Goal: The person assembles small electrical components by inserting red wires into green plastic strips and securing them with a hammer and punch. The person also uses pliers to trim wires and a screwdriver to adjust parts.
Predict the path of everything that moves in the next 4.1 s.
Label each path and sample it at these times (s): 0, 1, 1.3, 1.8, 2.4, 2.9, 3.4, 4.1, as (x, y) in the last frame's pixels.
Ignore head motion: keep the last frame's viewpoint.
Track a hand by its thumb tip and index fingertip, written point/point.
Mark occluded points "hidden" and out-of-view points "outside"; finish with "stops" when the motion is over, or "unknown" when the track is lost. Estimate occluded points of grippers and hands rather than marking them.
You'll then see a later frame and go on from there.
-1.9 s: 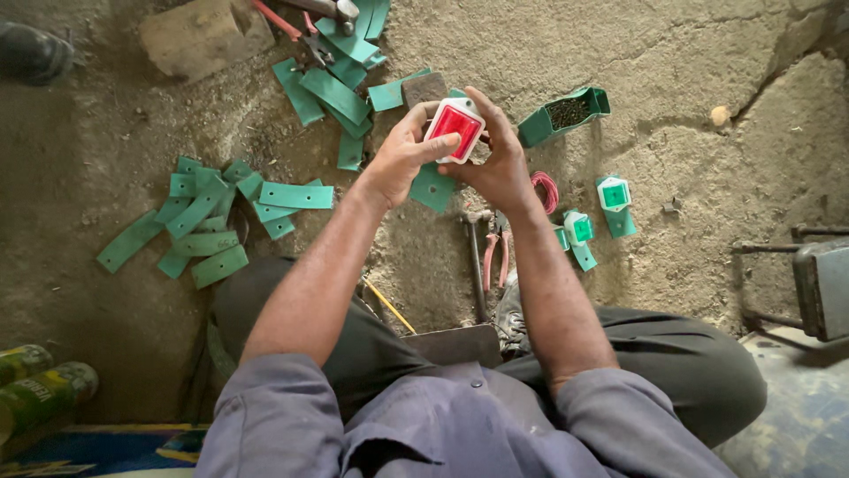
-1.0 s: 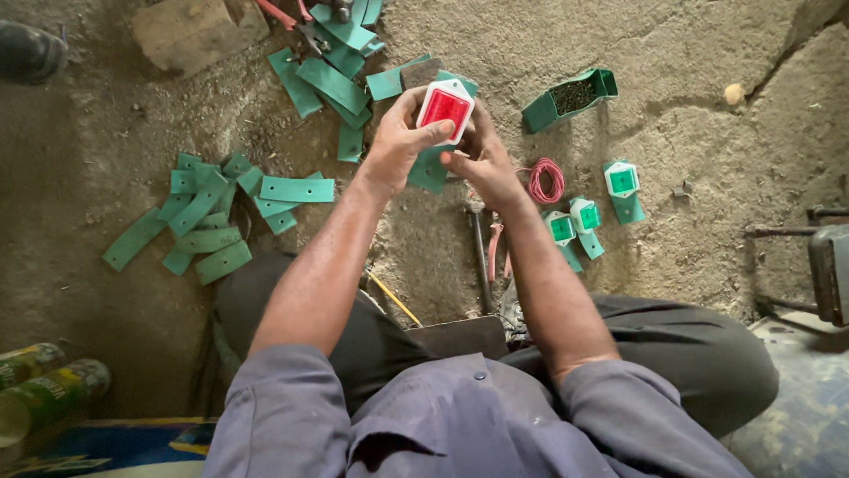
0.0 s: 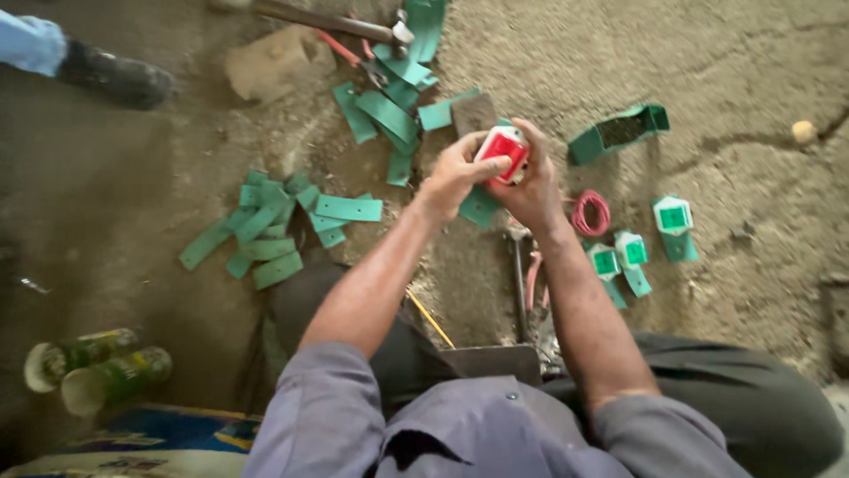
red and white indicator on green plastic strip: (501, 157) (498, 162) (496, 163) (483, 187) (471, 205) (472, 214) (476, 213) (481, 210)
left hand: (506, 164)/(507, 137) (505, 166)/(503, 138) (498, 161)/(501, 143) (487, 187)/(485, 172) (473, 208)/(470, 193) (478, 218)/(478, 208) (482, 214)/(482, 206) (485, 211)/(483, 205)
right hand: (485, 175)/(519, 122) (484, 187)/(523, 123) (515, 170)/(502, 158) (559, 176)/(558, 171) (633, 157)/(632, 152) (635, 159)/(633, 151) (578, 145)/(579, 141) (498, 199)/(496, 191)

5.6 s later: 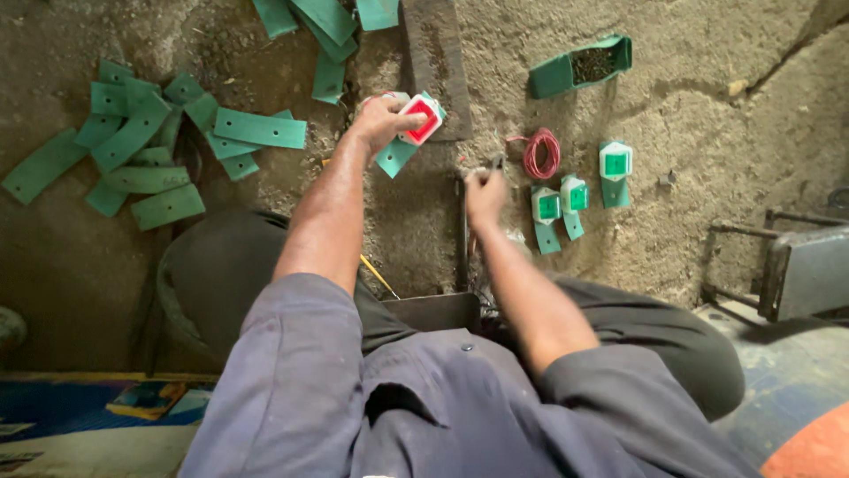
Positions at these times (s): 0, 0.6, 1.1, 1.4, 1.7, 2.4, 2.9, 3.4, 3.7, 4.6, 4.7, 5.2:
red and white indicator on green plastic strip: (418, 121) (420, 120) (421, 124) (421, 126) (422, 124) (419, 117) (420, 124) (423, 118) (427, 117) (440, 114) (422, 109) (419, 104)
small metal hammer: (462, 226) (489, 202) (475, 142) (473, 141) (472, 130) (483, 120) (474, 137) (477, 136) (478, 143) (466, 218) stops
left hand: (423, 121)/(421, 113) (426, 117)/(423, 113) (427, 120)/(423, 121) (428, 121)/(424, 120) (429, 122)/(425, 121) (428, 115)/(423, 116) (428, 116)/(423, 117) (429, 112)/(423, 112) (428, 114)/(422, 111) (455, 115)/(444, 107) (444, 113)/(432, 111) (424, 100)/(411, 99)
right hand: (464, 172)/(477, 171) (482, 183)/(488, 178) (467, 135)/(478, 105) (466, 134)/(476, 100) (469, 126)/(471, 87) (473, 123)/(480, 85) (466, 126)/(471, 86) (463, 121)/(466, 80) (468, 128)/(474, 87) (466, 122)/(451, 91) (451, 112)/(433, 88) (439, 93)/(430, 83)

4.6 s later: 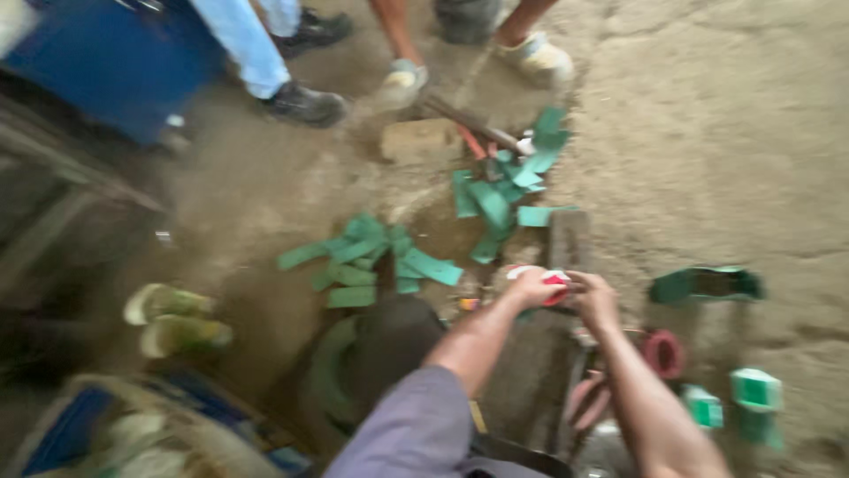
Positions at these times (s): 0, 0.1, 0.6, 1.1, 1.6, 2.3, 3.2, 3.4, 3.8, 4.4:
red and white indicator on green plastic strip: (553, 287) (539, 280) (538, 277) (539, 274) (536, 263) (544, 237) (576, 237) (568, 240) (566, 240) (554, 268)
left hand: (566, 289)/(557, 283) (556, 286)/(547, 285) (542, 275)/(532, 274) (543, 274)/(533, 275) (546, 260)/(540, 259) (537, 242)/(539, 227) (570, 251)/(575, 233) (568, 250)/(573, 235) (566, 249)/(561, 230) (558, 275)/(556, 262)
right hand: (574, 296)/(564, 271) (562, 286)/(550, 266) (555, 271)/(549, 263) (555, 272)/(552, 262) (549, 271)/(545, 271) (572, 249)/(571, 243) (606, 239)/(587, 223) (582, 254)/(572, 232) (563, 266)/(554, 260) (701, 275)/(701, 267)

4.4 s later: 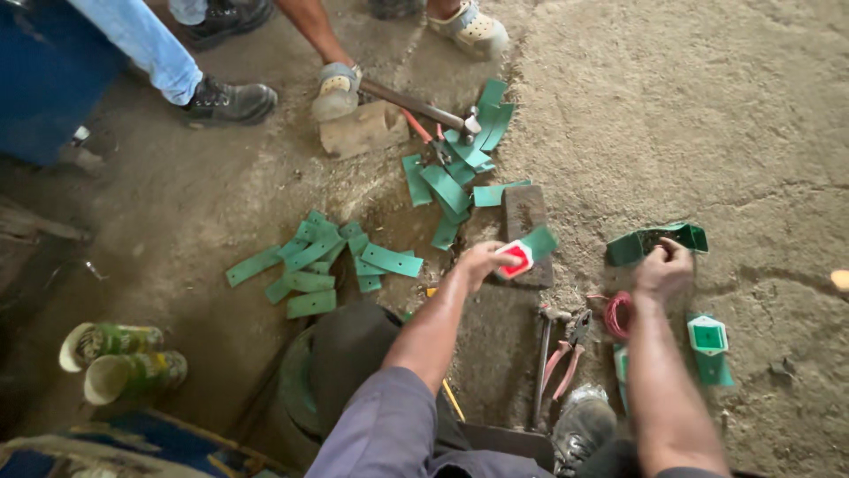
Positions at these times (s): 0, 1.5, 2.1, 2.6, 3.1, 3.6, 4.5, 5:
red and white indicator on green plastic strip: (516, 258) (511, 280) (507, 278) (506, 278) (506, 277) (509, 279) (513, 286) (512, 275)
left hand: (520, 263)/(518, 251) (510, 281)/(509, 276) (511, 282)/(511, 271) (508, 282)/(508, 269) (509, 282)/(508, 271) (512, 282)/(511, 271) (515, 290)/(511, 277) (513, 278)/(510, 271)
right hand: (654, 250)/(654, 242) (677, 234)/(679, 231) (529, 261)/(524, 254) (526, 287)/(515, 264) (528, 269)/(523, 259) (537, 259)/(536, 254) (540, 260)/(540, 260) (532, 268)/(532, 265)

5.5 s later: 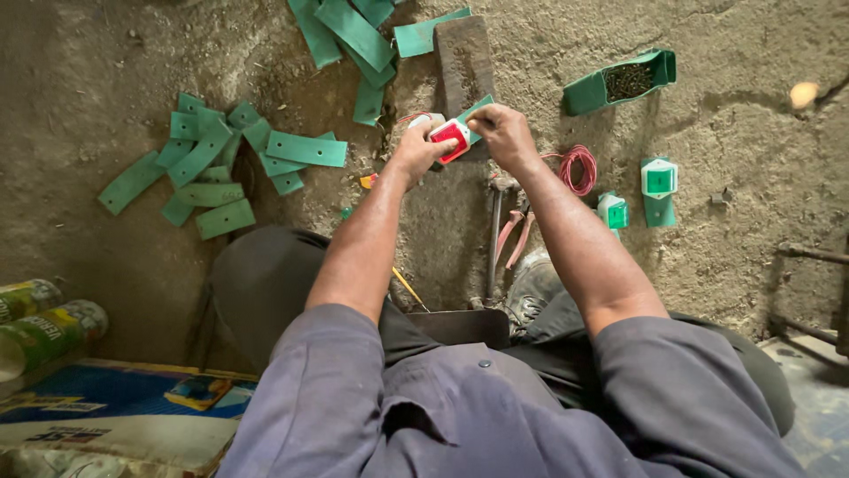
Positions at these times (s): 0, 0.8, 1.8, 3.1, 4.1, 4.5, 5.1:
red and white indicator on green plastic strip: (451, 139) (452, 140) (435, 140) (455, 138) (456, 141) (461, 132) (472, 85)
small metal hammer: (494, 235) (494, 235) (494, 235) (514, 180) (509, 161) (514, 229) (484, 255)
left hand: (457, 143)/(453, 133) (457, 144)/(453, 135) (441, 144)/(437, 129) (462, 143)/(454, 143) (463, 142)/(454, 142) (465, 135)/(455, 126) (464, 102)/(474, 76)
right hand: (470, 126)/(471, 120) (471, 132)/(470, 122) (449, 153)/(445, 124) (506, 145)/(511, 132) (501, 124)/(513, 99) (513, 177)/(527, 150) (458, 84)/(455, 83)

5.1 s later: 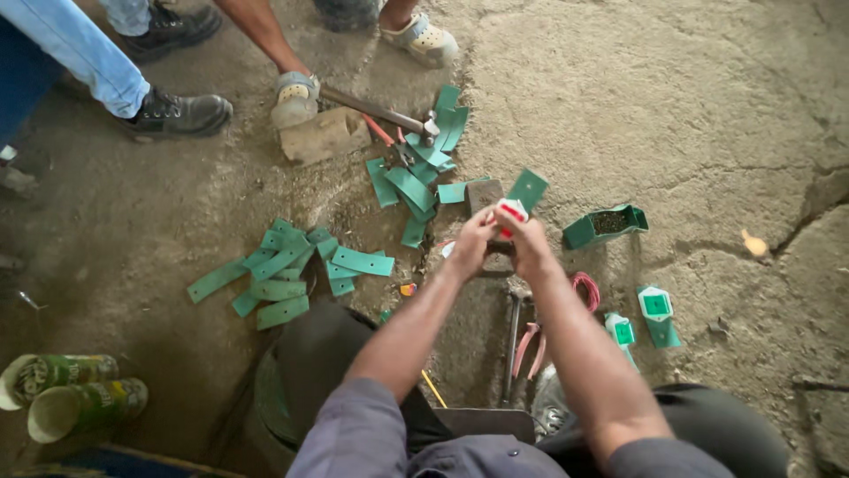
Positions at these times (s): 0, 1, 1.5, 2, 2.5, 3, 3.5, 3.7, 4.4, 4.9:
red and white indicator on green plastic strip: (512, 212) (602, 175) (604, 173) (597, 179) (608, 178) (620, 178) (607, 177) (616, 179) (645, 164) (661, 156)
yellow screwdriver with green handle: (427, 378) (427, 378) (427, 378) (427, 378) (427, 378) (464, 366) (433, 329) (459, 273) (678, 207) (639, 211)
left hand: (507, 222)/(513, 207) outside outside (406, 11)/outside (417, 267)/(408, 266) (436, 327)/(435, 325) (417, 291)/(414, 291) (419, 253)/(415, 253) (533, 239)/(524, 218) (535, 251)/(531, 243)
right hand: (503, 210)/(500, 212) (587, 164)/(596, 157) (585, 166)/(596, 160) (574, 177)/(593, 166) unknown

